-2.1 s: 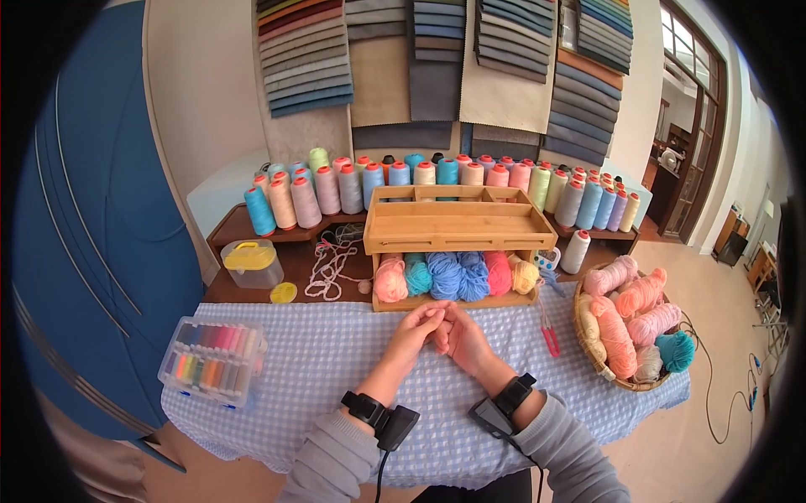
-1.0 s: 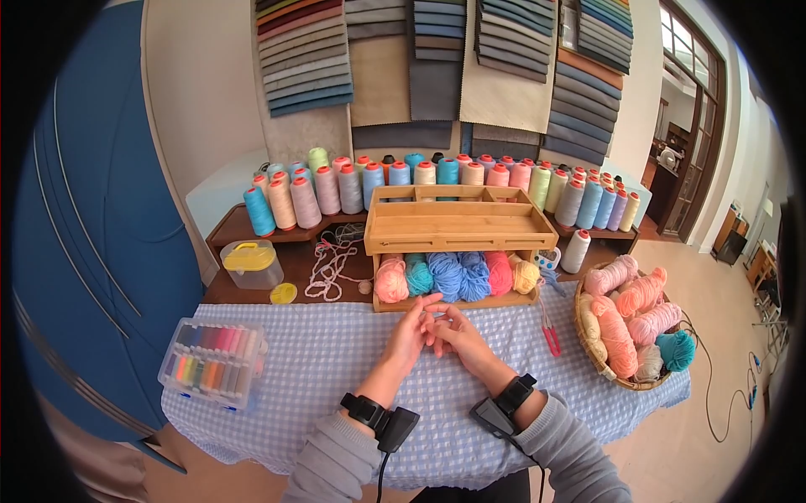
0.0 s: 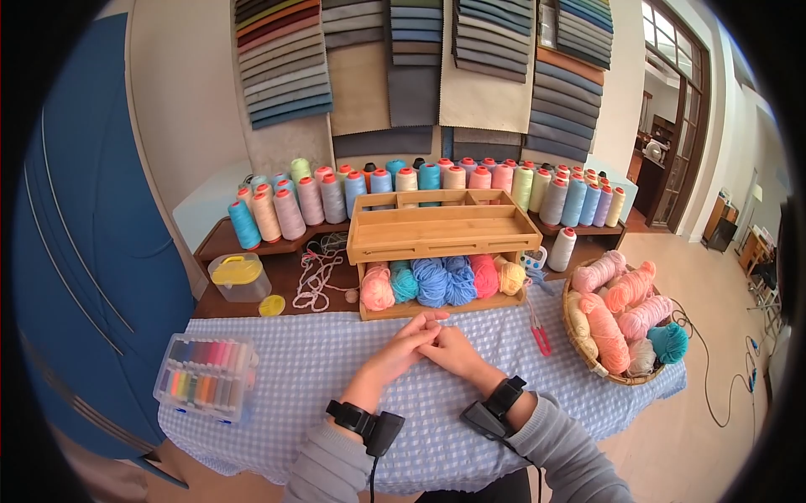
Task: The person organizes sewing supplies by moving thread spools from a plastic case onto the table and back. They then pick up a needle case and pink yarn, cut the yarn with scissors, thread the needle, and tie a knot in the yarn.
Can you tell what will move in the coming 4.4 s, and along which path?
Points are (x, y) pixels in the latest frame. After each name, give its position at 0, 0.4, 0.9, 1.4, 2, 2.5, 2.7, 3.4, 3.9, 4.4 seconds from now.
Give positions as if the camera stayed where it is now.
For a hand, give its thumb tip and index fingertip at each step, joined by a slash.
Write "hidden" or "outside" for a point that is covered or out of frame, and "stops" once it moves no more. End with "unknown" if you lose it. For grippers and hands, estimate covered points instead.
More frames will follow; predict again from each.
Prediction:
left hand: (431, 323)/(443, 315) (437, 341)/(450, 325) (445, 347)/(456, 330) (442, 326)/(454, 329) (419, 317)/(434, 326) (380, 303)/(397, 303) (389, 303)/(410, 305) (416, 338)/(421, 323) (372, 305)/(368, 301) (374, 303)/(367, 300)
right hand: (416, 347)/(422, 342) (413, 357)/(417, 346) (414, 355)/(412, 348) (414, 351)/(420, 350) (414, 344)/(407, 344) (432, 325)/(416, 325) stops

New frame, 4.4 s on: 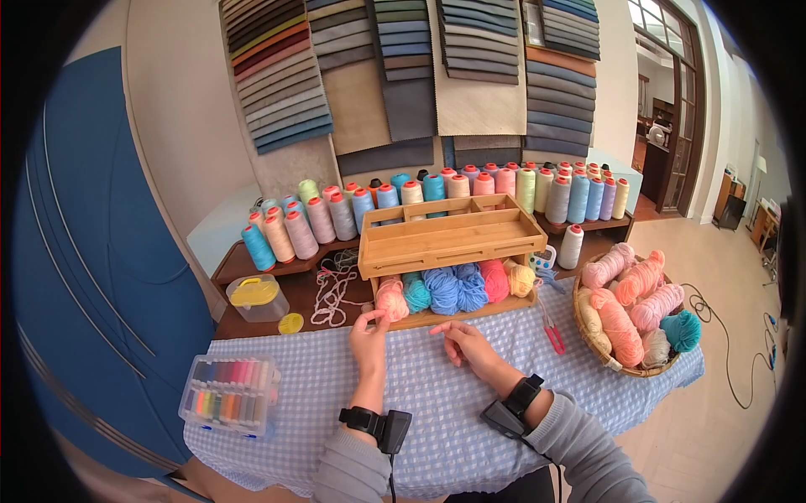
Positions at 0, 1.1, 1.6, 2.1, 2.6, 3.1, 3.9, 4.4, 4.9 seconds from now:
left hand: (388, 315)/(382, 312) (378, 311)/(374, 312) (393, 319)/(388, 317) (407, 323)/(402, 320) (403, 311)/(432, 315) (400, 310)/(437, 318) (385, 314)/(385, 341) (365, 317)/(374, 343) (367, 318)/(364, 341)

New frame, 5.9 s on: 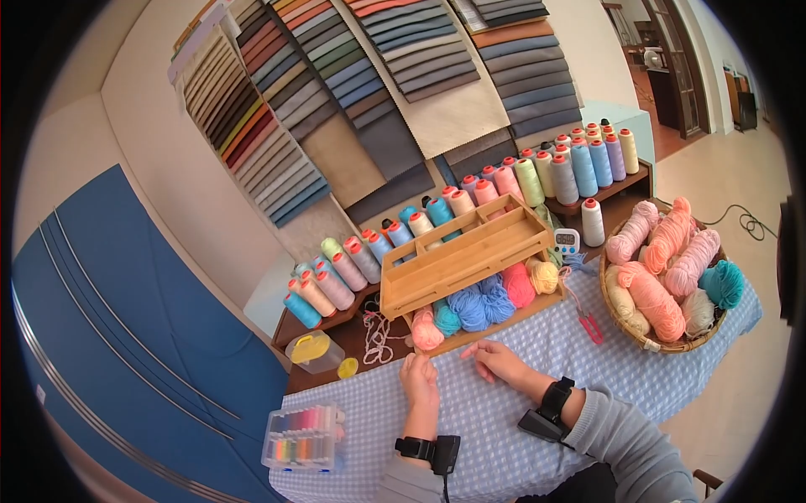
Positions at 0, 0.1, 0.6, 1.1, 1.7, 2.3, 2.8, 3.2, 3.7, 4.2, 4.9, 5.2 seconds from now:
clear plastic thread case: (304, 438) (304, 438) (304, 438) (304, 438) (304, 438) (304, 438) (304, 438) (304, 438) (304, 432) (333, 413) (447, 414) (451, 420)
left hand: (425, 354)/(414, 370) (425, 355)/(414, 370) (417, 348)/(411, 367) (419, 350)/(412, 365) (427, 343)/(416, 337) (385, 357)/(398, 360) (272, 435)/(263, 429) (285, 450)/(269, 449) (267, 441)/(269, 446) (284, 421)/(290, 415) (405, 457)/(385, 432) (404, 482)/(395, 439)
right hand: (474, 353)/(464, 358) (473, 353)/(464, 358) (476, 356)/(463, 357) (475, 355)/(462, 357) (474, 353)/(462, 357) (474, 354)/(462, 356) (473, 355)/(461, 359) (474, 354)/(463, 358) (474, 352)/(464, 358) (474, 351)/(464, 358) (488, 335)/(476, 339) (482, 342)/(471, 348)

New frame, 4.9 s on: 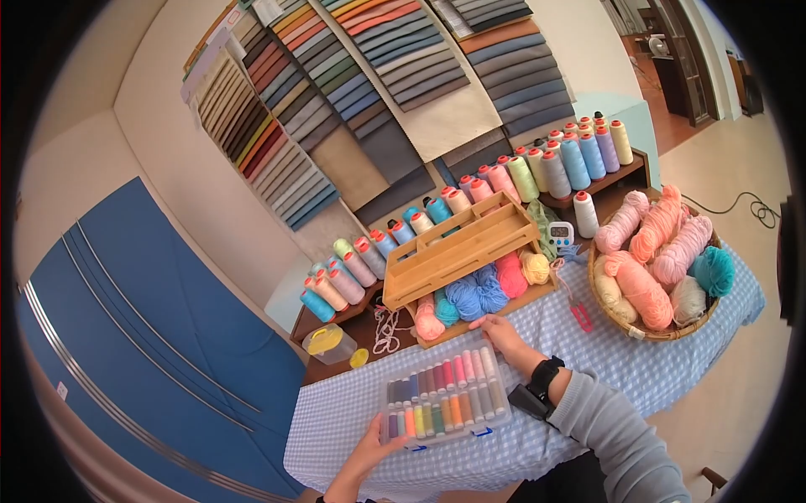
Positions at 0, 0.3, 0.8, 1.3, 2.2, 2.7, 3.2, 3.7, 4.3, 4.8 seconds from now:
clear plastic thread case: (445, 397) (445, 402) (449, 399) (449, 390) (477, 378) (501, 368) (487, 374) (482, 373) (490, 373) (496, 371)
left hand: (401, 434)/(387, 412) (398, 455)/(393, 417) (342, 395)/(345, 374) (347, 352)/(351, 340) (388, 378)/(401, 367) (384, 361)/(386, 353) (384, 363)/(387, 354) (426, 359)/(433, 355) (421, 362)/(421, 364) (426, 361)/(427, 363)
right hand: (482, 323)/(471, 327) (476, 330)/(466, 335) (477, 327)/(467, 334) (482, 322)/(469, 331) (481, 317)/(481, 336) (508, 308)/(507, 326) stops

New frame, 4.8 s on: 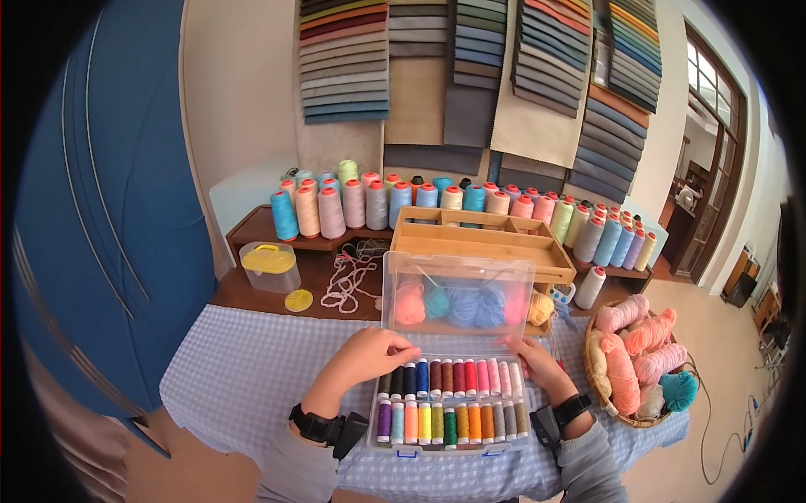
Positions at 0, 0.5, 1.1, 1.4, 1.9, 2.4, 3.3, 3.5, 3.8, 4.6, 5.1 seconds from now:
left hand: (415, 353)/(408, 353) (415, 358)/(412, 359) (415, 364)/(414, 360) (409, 366)/(413, 362) (409, 356)/(413, 357) (414, 352)/(414, 355) (417, 369)/(414, 362) (419, 363)/(415, 358) (419, 363)/(414, 359) (414, 370)/(413, 361) (413, 375)/(408, 363)

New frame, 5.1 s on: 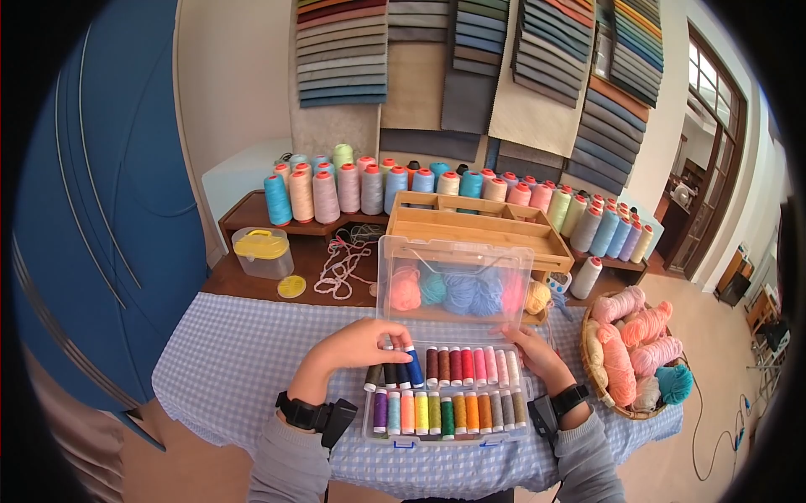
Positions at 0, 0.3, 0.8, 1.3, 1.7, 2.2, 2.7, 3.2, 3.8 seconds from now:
bunch of dark thread spools: (397, 370) (379, 348) (351, 348) stops
left hand: (409, 363)/(404, 351) (391, 324)/(391, 326) (374, 327)/(364, 330) (363, 318)/(345, 311) (351, 312)/(331, 320) (366, 332)/(335, 315) (360, 320)/(326, 308) (360, 332)/(339, 317) (362, 340)/(339, 320)

